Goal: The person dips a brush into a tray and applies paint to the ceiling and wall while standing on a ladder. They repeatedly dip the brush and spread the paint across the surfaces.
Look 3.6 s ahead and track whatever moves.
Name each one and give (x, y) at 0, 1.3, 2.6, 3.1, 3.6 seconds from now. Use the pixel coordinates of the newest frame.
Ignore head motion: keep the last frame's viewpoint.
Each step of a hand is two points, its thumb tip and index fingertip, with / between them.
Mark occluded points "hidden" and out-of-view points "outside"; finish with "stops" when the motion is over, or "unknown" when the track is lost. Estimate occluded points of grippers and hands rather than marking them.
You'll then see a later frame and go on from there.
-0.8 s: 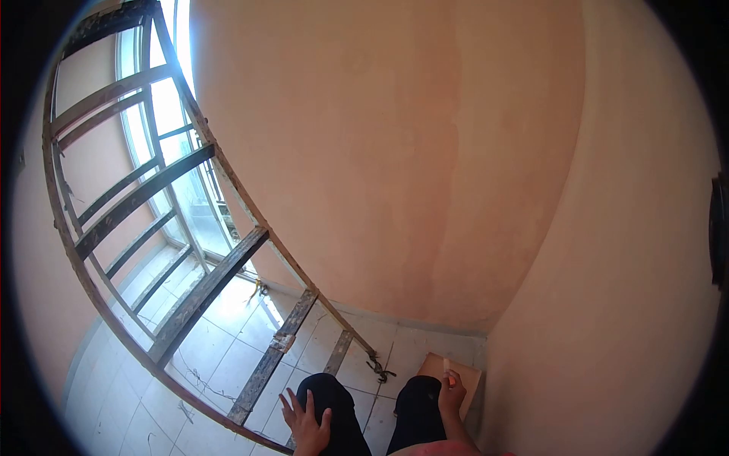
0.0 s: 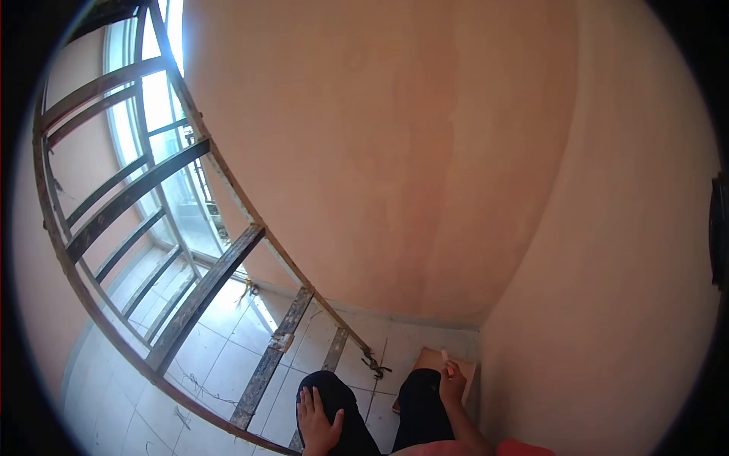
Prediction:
small paintbrush: (447, 363) (441, 362) (431, 356) (443, 367) (439, 366)
left hand: (344, 414)/(313, 390) (311, 410)/(293, 392) (378, 440)/(379, 432) (389, 414)/(387, 409) (364, 424)/(361, 423)
right hand: (444, 366)/(446, 362) (433, 368)/(440, 362) (424, 367)/(430, 359) (435, 373)/(443, 361) (430, 372)/(438, 364)

